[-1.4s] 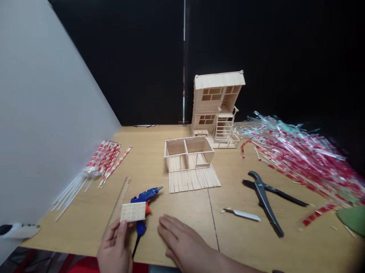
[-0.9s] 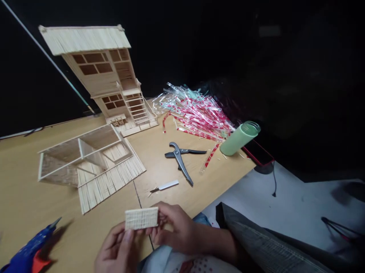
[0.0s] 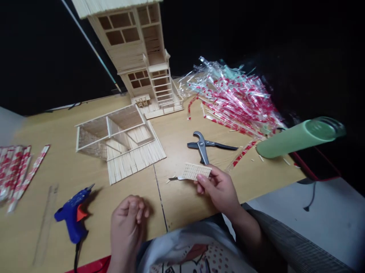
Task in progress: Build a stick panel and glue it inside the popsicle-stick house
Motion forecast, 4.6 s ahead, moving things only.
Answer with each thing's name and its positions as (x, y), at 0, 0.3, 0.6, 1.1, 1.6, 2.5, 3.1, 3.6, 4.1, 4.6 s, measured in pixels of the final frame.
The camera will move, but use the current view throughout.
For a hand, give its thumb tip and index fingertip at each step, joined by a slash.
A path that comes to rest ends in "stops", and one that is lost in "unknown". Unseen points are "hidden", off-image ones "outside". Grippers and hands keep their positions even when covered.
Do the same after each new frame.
small wooden stick panel: (196, 172) (183, 180) (160, 180) (146, 198) (146, 198) (146, 198) (146, 198) (146, 198) (148, 196) (148, 200)
left hand: (138, 198)/(142, 207) (137, 206)/(149, 208) (119, 211)/(146, 206) (94, 239)/(126, 234) (116, 234)/(137, 241) (138, 241)/(148, 245) (118, 212)/(153, 205) (137, 222)/(149, 215) (152, 202)/(145, 185) (151, 205)/(147, 189)
right hand: (196, 175)/(197, 179) (182, 184)/(183, 185) (158, 186)/(162, 185) (149, 199)/(147, 185) (121, 229)/(121, 235) (172, 215)/(172, 223) (167, 214)/(162, 211) (179, 194)/(182, 202) (200, 171)/(201, 158) (209, 162)/(211, 141)

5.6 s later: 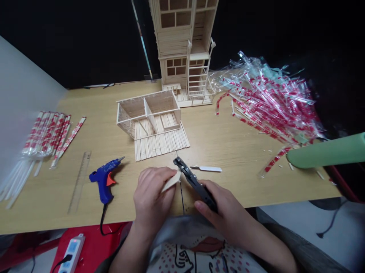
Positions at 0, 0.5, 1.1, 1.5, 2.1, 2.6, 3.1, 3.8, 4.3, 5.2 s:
small wooden stick panel: (172, 180) (173, 182) (179, 184) (184, 185) (186, 163) (184, 163) (183, 160) (184, 152) (174, 130) (169, 124)
black cutting pliers: (189, 175) (189, 176) (190, 177) (194, 180) (209, 165) (207, 166) (233, 139) stops
left hand: (173, 179)/(177, 176) (173, 180)/(178, 177) (174, 185)/(179, 179) (179, 188)/(182, 184) (187, 169)/(188, 166) (192, 172)/(189, 169) (191, 169)/(185, 160) (179, 159)/(182, 155) (177, 157)/(171, 145) (170, 153)/(169, 147)
right hand: (195, 202)/(194, 193) (196, 200)/(196, 195) (196, 198)/(202, 202) (195, 199)/(198, 202) (210, 184)/(210, 190) (209, 185)/(209, 186) (228, 153)/(237, 153) (199, 147)/(197, 152) (180, 127)/(180, 131) (174, 121)/(171, 122)

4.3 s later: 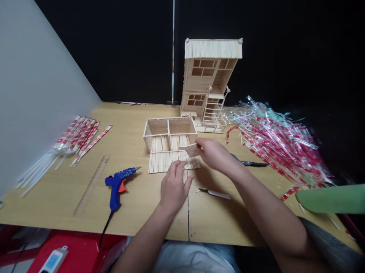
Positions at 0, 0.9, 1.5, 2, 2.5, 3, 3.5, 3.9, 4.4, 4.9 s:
small wooden stick panel: (191, 150) (186, 144) (185, 144) (186, 145) (187, 145) (187, 144) (187, 145) (187, 145) (186, 146) (167, 148)
left hand: (190, 175)/(188, 163) (184, 171)/(184, 165) (182, 146)/(181, 142) (182, 146)/(182, 143) (182, 145)/(182, 142) (182, 144)/(181, 142) (182, 145)/(182, 143) (181, 145)/(181, 144) (180, 146)/(181, 144) (172, 158)/(170, 159)
right hand: (198, 149)/(197, 151) (192, 142)/(188, 142) (191, 143)/(187, 142) (189, 141)/(185, 141) (188, 141)/(185, 141) (196, 139)/(196, 138) (194, 145)/(194, 144) (193, 145)/(195, 144) (191, 142)/(192, 140) (173, 144)/(172, 145)

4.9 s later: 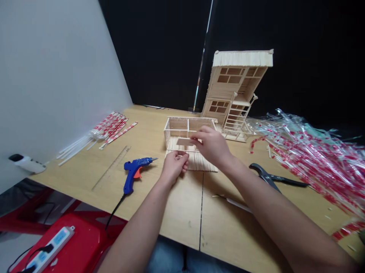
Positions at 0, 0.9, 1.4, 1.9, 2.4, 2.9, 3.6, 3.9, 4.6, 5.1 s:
small wooden stick panel: (186, 142) (173, 140) (172, 141) (172, 141) (171, 138) (173, 137) (173, 137) (173, 136) (182, 138) (207, 139)
left hand: (189, 154)/(187, 154) (173, 147)/(173, 144) (173, 146)/(172, 146) (174, 148)/(173, 144) (172, 143)/(174, 142) (175, 139)/(174, 142) (174, 138)/(174, 141) (174, 138)/(175, 140) (183, 141)/(183, 145) (202, 148)/(201, 148)
right hand: (193, 138)/(192, 139) (176, 137)/(177, 136) (176, 137)/(177, 137) (176, 137)/(177, 137) (176, 133)/(178, 134) (183, 130)/(182, 129) (186, 131)/(183, 132) (185, 131)/(184, 132) (198, 134)/(197, 133) (217, 137)/(213, 137)

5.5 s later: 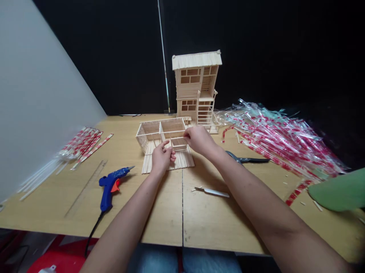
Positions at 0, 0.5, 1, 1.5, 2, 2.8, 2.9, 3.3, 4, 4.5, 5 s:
small wooden stick panel: (179, 142) (179, 145) (179, 143) (179, 144) (179, 144) (179, 144) (180, 144) (179, 144) (182, 151) (179, 154) (182, 155)
black cutting pliers: (237, 159) (237, 159) (237, 159) (237, 159) (237, 159) (237, 159) (237, 159) (237, 159) (237, 159) (237, 159) (241, 166)
left hand: (172, 147)/(170, 141) (171, 146)/(173, 143) (171, 146)/(173, 144) (172, 146)/(174, 144) (172, 146)/(173, 143) (173, 145)/(174, 145) (173, 145)/(174, 145) (173, 145)/(174, 145) (175, 146)/(174, 144) (180, 147)/(179, 147) (184, 147)/(182, 148)
right hand: (187, 138)/(185, 141) (190, 138)/(187, 142) (187, 138)/(186, 140) (188, 138)/(186, 141) (187, 139)/(186, 140) (188, 140)/(190, 139) (188, 141)/(190, 140) (187, 141)/(188, 142) (191, 147)/(190, 148) (192, 143)/(192, 140) (246, 183)/(244, 157)

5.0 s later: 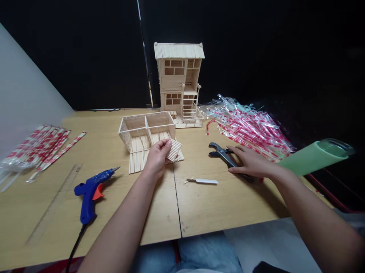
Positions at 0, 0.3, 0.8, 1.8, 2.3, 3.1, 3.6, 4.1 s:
black cutting pliers: (224, 155) (221, 149) (200, 157) (199, 158) (197, 159) stops
left hand: (175, 141)/(172, 142) (178, 146)/(173, 141) (185, 150)/(178, 144) (185, 148)/(180, 142) (184, 149)/(181, 143) stops
right hand: (230, 169)/(227, 147) (230, 163)/(224, 158) (207, 174)/(205, 177) (202, 174)/(207, 179) (201, 174)/(210, 182) (201, 172)/(208, 181) (199, 171)/(208, 180) (197, 171)/(208, 179)

